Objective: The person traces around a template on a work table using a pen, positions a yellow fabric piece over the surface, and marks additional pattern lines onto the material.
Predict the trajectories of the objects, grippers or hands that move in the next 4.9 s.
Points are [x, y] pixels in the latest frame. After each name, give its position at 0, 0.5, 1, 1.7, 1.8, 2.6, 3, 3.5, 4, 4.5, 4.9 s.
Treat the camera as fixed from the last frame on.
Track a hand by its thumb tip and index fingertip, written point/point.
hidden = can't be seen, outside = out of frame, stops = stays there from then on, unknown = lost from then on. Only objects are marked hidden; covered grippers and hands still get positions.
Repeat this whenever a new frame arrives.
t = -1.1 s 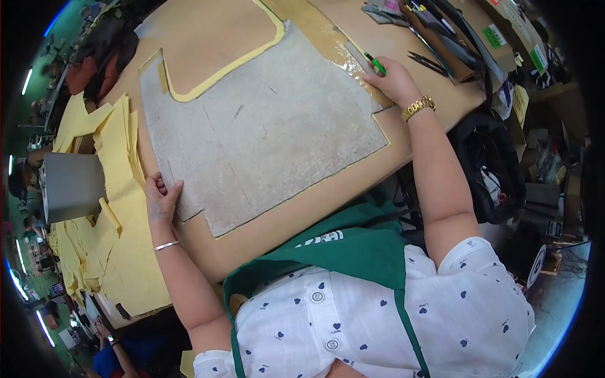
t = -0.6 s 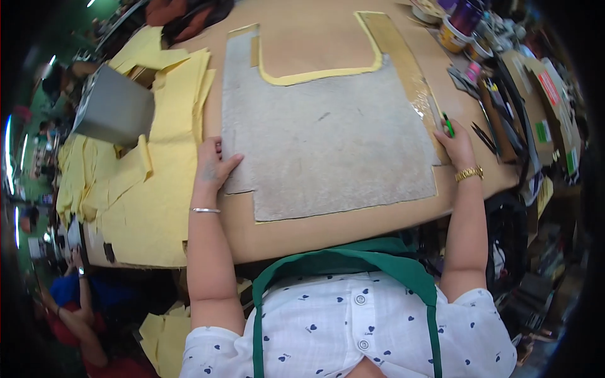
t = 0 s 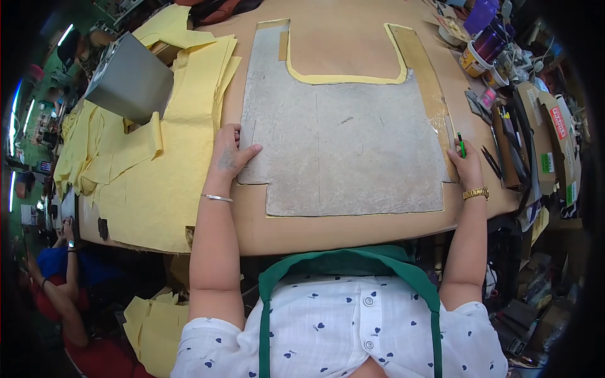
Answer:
green pen: [461, 146] [461, 146] [461, 146] [461, 145] [462, 145] [461, 146] [461, 146] [462, 146] [462, 146] [465, 144] [372, 2]
left hand: [258, 147]/[239, 128] [259, 147]/[240, 128] [259, 148]/[240, 129] [259, 148]/[239, 129] [259, 148]/[239, 129] [255, 147]/[238, 127] [256, 147]/[238, 128] [256, 147]/[239, 129] [255, 147]/[237, 121] [271, 70]/[271, 59] [281, 39]/[281, 30]
right hand: [449, 151]/[455, 142] [449, 151]/[454, 142] [449, 151]/[454, 143] [449, 151]/[454, 142] [449, 151]/[454, 143] [448, 151]/[454, 144] [448, 151]/[454, 143] [449, 151]/[455, 143] [449, 151]/[454, 143] [457, 150]/[460, 144] outside/[366, 9]

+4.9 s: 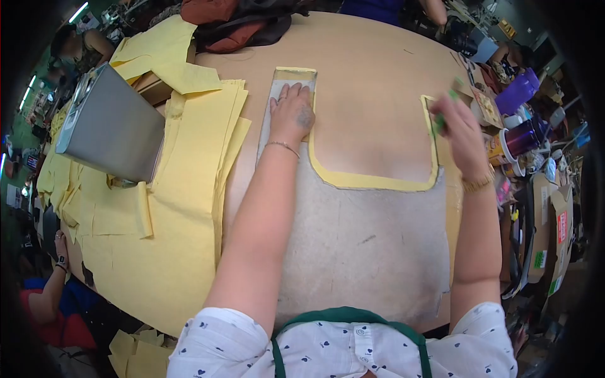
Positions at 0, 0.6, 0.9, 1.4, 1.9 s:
green pen: [445, 109] [298, 48] [313, 48] [342, 62] [316, 126]
right hand: [444, 97]/[433, 113] [287, 50]/[291, 50] [299, 51]/[303, 51] [330, 62]/[334, 62] [307, 132]/[311, 125]

